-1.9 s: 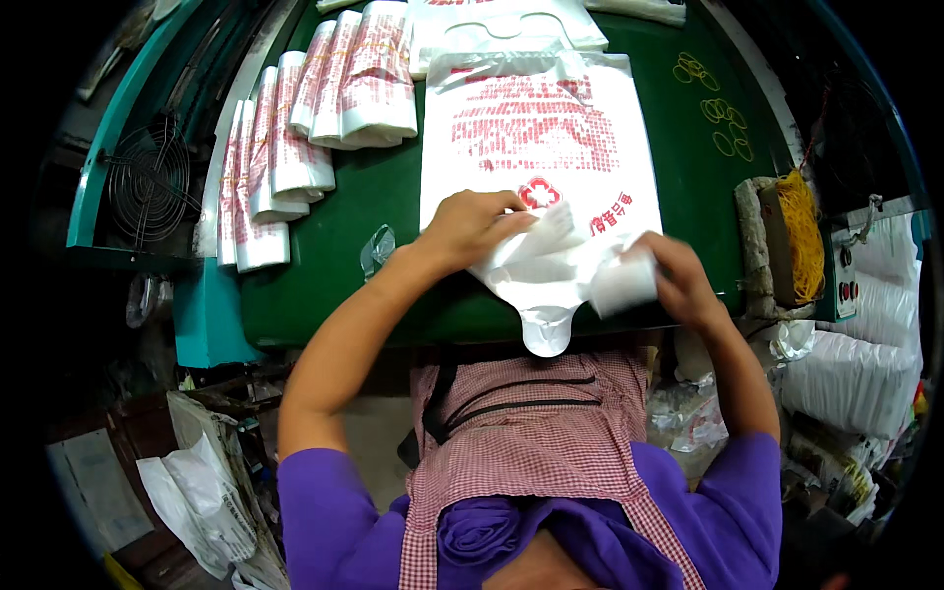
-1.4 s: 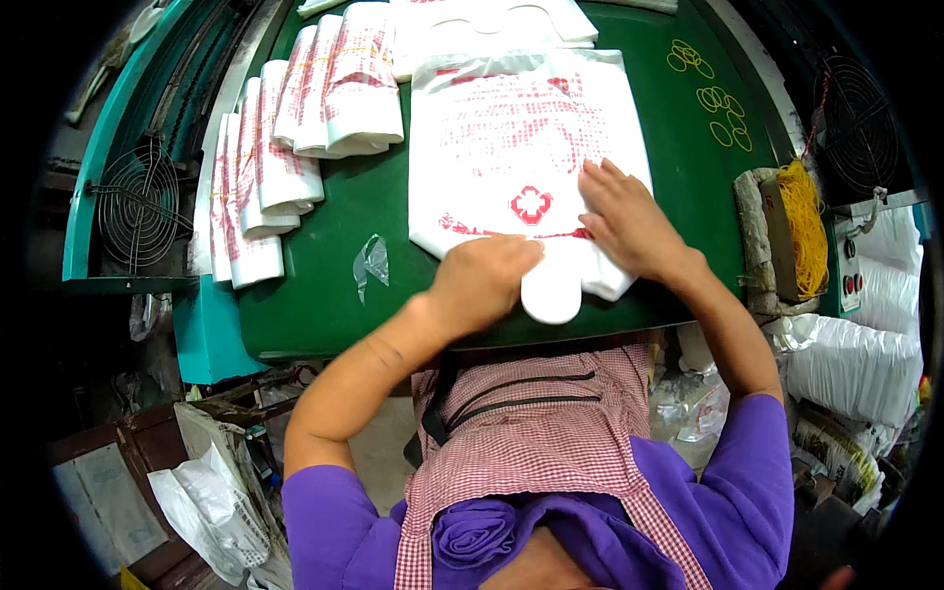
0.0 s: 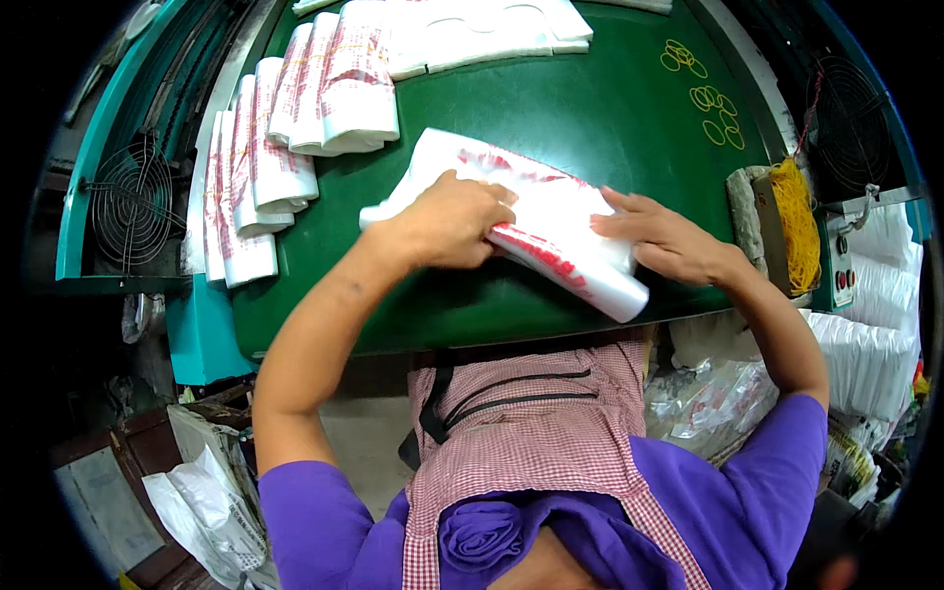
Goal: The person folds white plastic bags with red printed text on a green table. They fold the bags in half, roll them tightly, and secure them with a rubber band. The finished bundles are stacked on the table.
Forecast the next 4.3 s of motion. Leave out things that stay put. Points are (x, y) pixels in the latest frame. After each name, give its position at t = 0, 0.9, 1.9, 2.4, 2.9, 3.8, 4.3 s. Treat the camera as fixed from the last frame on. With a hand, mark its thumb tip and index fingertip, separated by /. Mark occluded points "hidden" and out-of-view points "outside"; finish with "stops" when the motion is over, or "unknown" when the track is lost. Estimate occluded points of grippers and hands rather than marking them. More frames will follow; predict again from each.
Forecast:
white plastic bag stack with red print: (524, 221) (521, 282) (451, 187) (368, 76) (375, 65) stops
white plastic bag stack with red print: (484, 22) (484, 22) (484, 22) (484, 22) (484, 22) (515, 70) (530, 41)
white plastic offcuts: hidden hidden hidden hidden hidden (749, 300) (838, 318)
yellow rubber band: hidden (702, 104) (443, 203) (325, 68) hidden hidden hidden
left hand: (486, 249)/(501, 233) (503, 302)/(494, 265) (384, 235)/(348, 203) (228, 191)/(216, 213) (361, 96)/(356, 70) (497, 144)/(512, 122) (514, 122)/(520, 107)
right hand: (627, 263)/(597, 230) (684, 109)/(690, 115) (429, 239)/(429, 177) (315, 91)/(344, 48) (463, 45)/(478, 24) (757, 304)/(765, 284) (829, 308)/(829, 315)

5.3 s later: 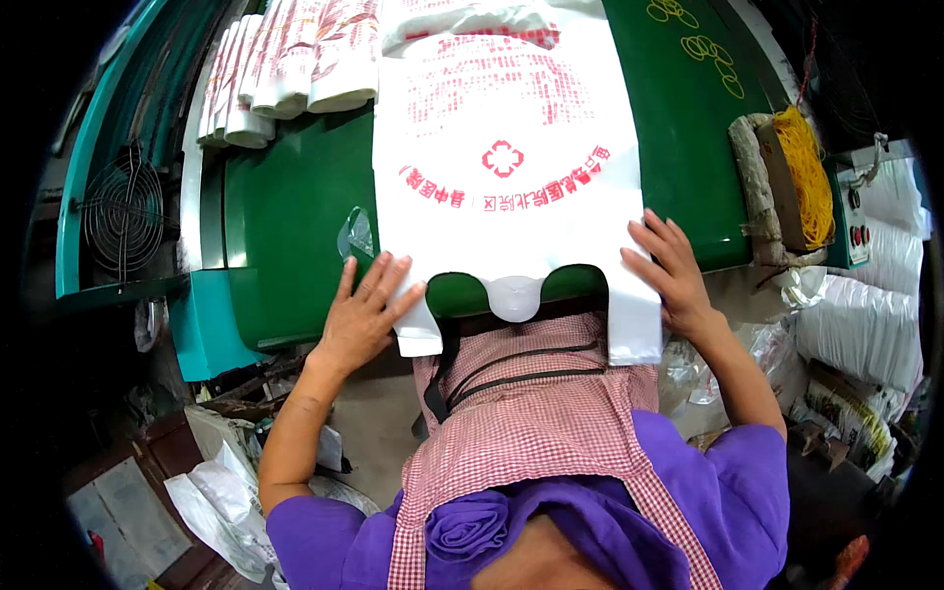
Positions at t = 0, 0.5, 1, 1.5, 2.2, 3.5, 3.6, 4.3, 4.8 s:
white plastic bag stack with red print: (504, 147) (499, 139) (485, 147) (489, 133) (503, 200) (478, 156) (517, 170) (434, 82) (334, 60)
yellow rubber band: hidden hidden hidden hidden hidden hidden hidden (396, 72) (350, 32)
left hand: (393, 327)/(414, 284) (486, 197)/(489, 175) (484, 173)/(477, 168) (450, 210)/(473, 180) (474, 219)/(481, 195) (427, 185)/(436, 140) (441, 201)/(460, 149) (351, 87)/(333, 61) (343, 95)/(334, 64)
right hand: (632, 291)/(619, 258) (523, 199)/(528, 175) (545, 220)/(533, 157) (601, 239)/(574, 207) (612, 229)/(577, 201) (525, 188)/(490, 170) (586, 160)/(543, 142) (419, 87)/(433, 57) (368, 47)/(373, 39)

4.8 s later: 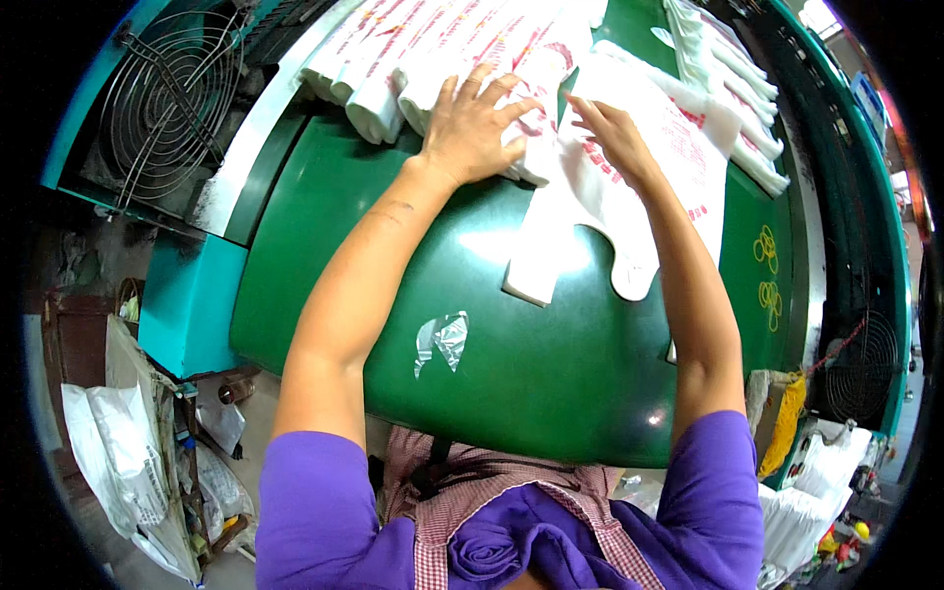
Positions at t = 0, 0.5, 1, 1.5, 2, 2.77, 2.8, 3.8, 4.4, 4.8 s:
white plastic bag stack with red print: (534, 96) (554, 72) stops
white plastic bag stack with red print: (649, 162) (645, 277) (647, 305) (646, 297) (655, 273) (601, 350) (603, 345) (606, 393) (653, 328) (622, 325)
yellow rubber band: (611, 110) (582, 42) stops
yellow rubber band: hidden hidden hidden hidden hidden hidden hidden (778, 272) (797, 276) (826, 282)
left hand: (519, 138)/(534, 102) (471, 425)/(531, 389) (585, 348)/(587, 332) (561, 417)/(610, 398) (605, 344)/(637, 311) (537, 367)/(568, 357) (551, 359)/(582, 350) (603, 395)/(611, 345) (635, 325)/(643, 281) (617, 314)/(619, 265)
right hand: (573, 114)/(571, 103) (609, 428)/(624, 377) (671, 441)/(671, 427) (630, 372)/(634, 349) (624, 367)/(652, 317) (655, 388)/(636, 374) (659, 383)/(639, 369) (750, 273)/(756, 277) (678, 324)/(679, 302) (797, 334)/(799, 246)

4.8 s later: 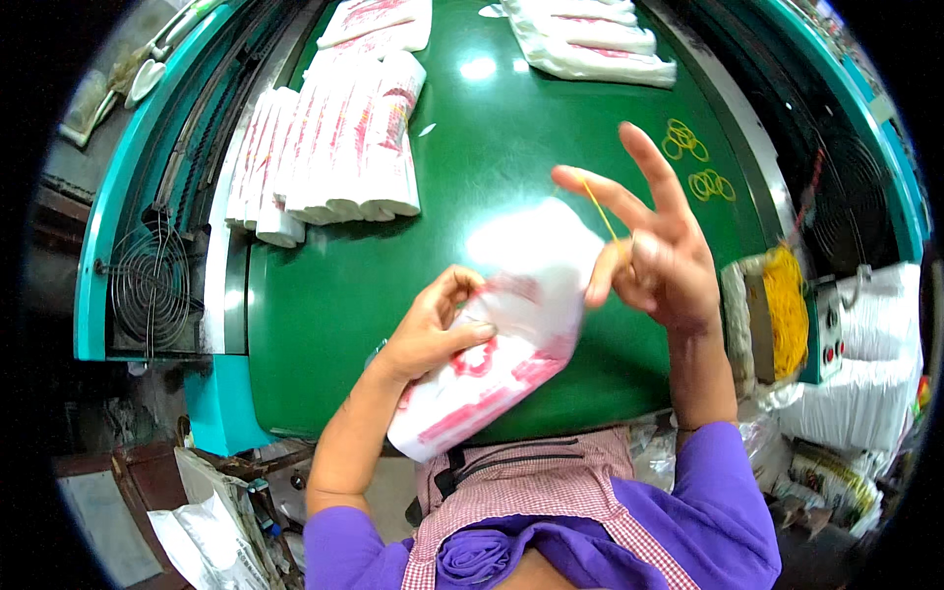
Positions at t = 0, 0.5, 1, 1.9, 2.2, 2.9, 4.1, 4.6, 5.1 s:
white plastic bag stack with red print: (494, 332) (472, 165) (423, 186) stops
pile of white printed plastic bags: (587, 37) (587, 37) (587, 37) (573, 101) (572, 150) (560, 122) (542, 161) stops
white plastic bag stack with red print: hidden hidden hidden hidden hidden (575, 151) (538, 153) stops
crumpled white plastic offcuts: hidden hidden hidden hidden hidden (506, 186) (506, 186) (489, 195) (479, 281)
yellow rubber band: (600, 211) hidden hidden (424, 122) stops
left hand: (482, 325)/(480, 281) (472, 163)/(465, 128) (548, 144)/(536, 133) (544, 207)/(532, 193) (527, 211)/(521, 157) (501, 128)/(490, 97) (488, 270)/(468, 194) (473, 267)/(456, 216) (458, 363)/(464, 337)
right hand: (630, 274)/(598, 178) (470, 170)/(482, 126) (652, 102)/(659, 78) (587, 116)/(577, 99) (528, 210)/(522, 192) (557, 38)/(554, 48) (681, 238)/(696, 208) (695, 176)/(713, 171) (665, 171)/(680, 158)

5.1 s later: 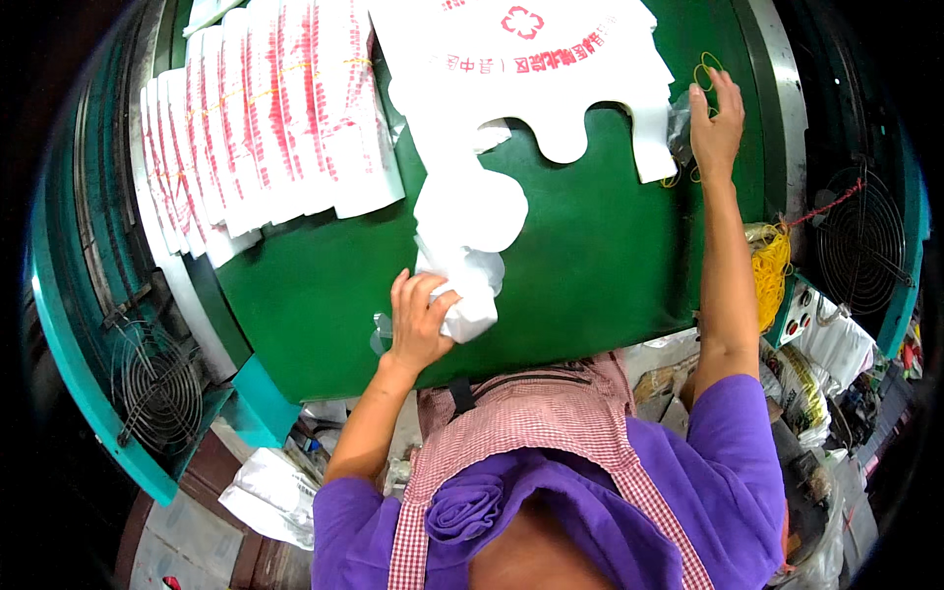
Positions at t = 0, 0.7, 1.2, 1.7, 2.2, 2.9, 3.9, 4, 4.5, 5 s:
white plastic bag stack with red print: (519, 37) (519, 37) (519, 37) (519, 37) (519, 37) (492, 64) (535, 236) (528, 245) (536, 246) (528, 241)
crumpled white plastic offcuts: (465, 251) (475, 382) (473, 384) (793, 347) hidden hidden hidden hidden hidden hidden
left hand: (452, 313)/(455, 294) (458, 362)/(455, 355) (476, 362)/(450, 342) (548, 322)/(570, 312) (345, 195)/(334, 161) (532, 211)/(542, 197) (462, 381)/(487, 361) (455, 381)/(482, 367) (532, 328)/(522, 312) (507, 353)/(533, 347)
right hand: (687, 91)/(706, 75) (490, 348)/(456, 326) (463, 354)/(450, 329) (762, 293)/(774, 283) (743, 249)/(752, 247) (655, 340)/(661, 323) (623, 270)/(629, 233) (611, 342)/(596, 317) (620, 338)/(613, 324) (543, 326)/(538, 302)

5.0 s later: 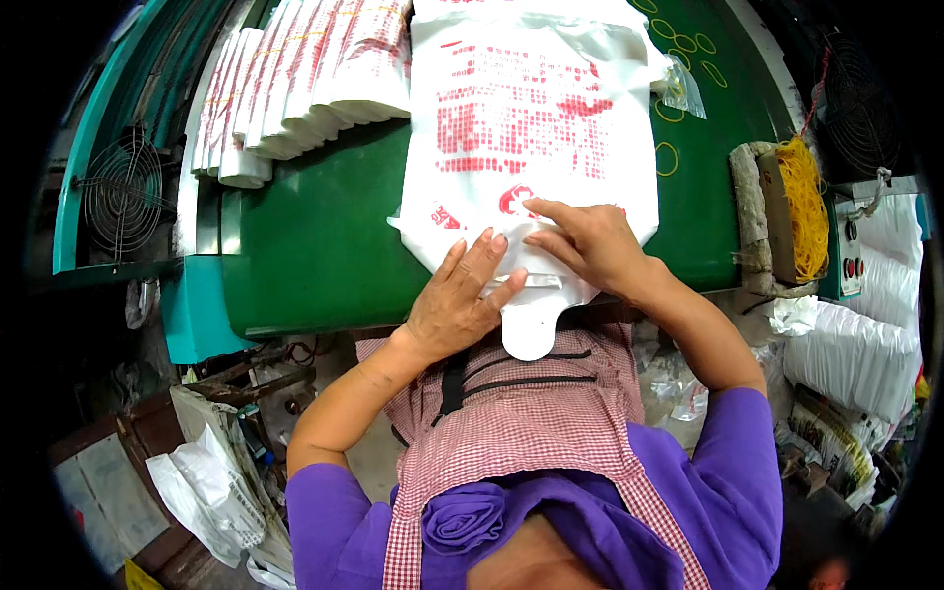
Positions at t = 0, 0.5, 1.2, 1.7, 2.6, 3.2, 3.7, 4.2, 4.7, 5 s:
white plastic bag stack with red print: (528, 162) (513, 138) (533, 226) (502, 229) (518, 199) (515, 203) (499, 234) (263, 124) (279, 116) (279, 116)
white plastic bag stack with red print: hidden (492, 20) (492, 20) (492, 20) (492, 20) (492, 20) (492, 20) outside (531, 139) (544, 144)
yellow rubber band: (664, 158) (664, 158) (664, 158) (664, 158) (661, 155) (646, 140) (629, 124) (401, 73) (270, 83) (270, 83)
left hand: (496, 303)/(524, 267) (505, 194)/(498, 179) (471, 285)/(499, 271) (464, 259)/(488, 243) (498, 236)/(506, 160) (503, 224)/(496, 185) (454, 252)/(465, 197) (234, 114)/(228, 82) (442, 338)/(479, 283) (439, 287)/(460, 256)
right hand: (538, 246)/(533, 214) (565, 246)/(556, 186) (646, 212)/(615, 196) (615, 239)/(567, 236) (645, 176)/(652, 161) (573, 178)/(566, 155) (660, 179)/(632, 97) (530, 59)/(531, 36) (576, 271)/(576, 249) (666, 305)/(655, 247)

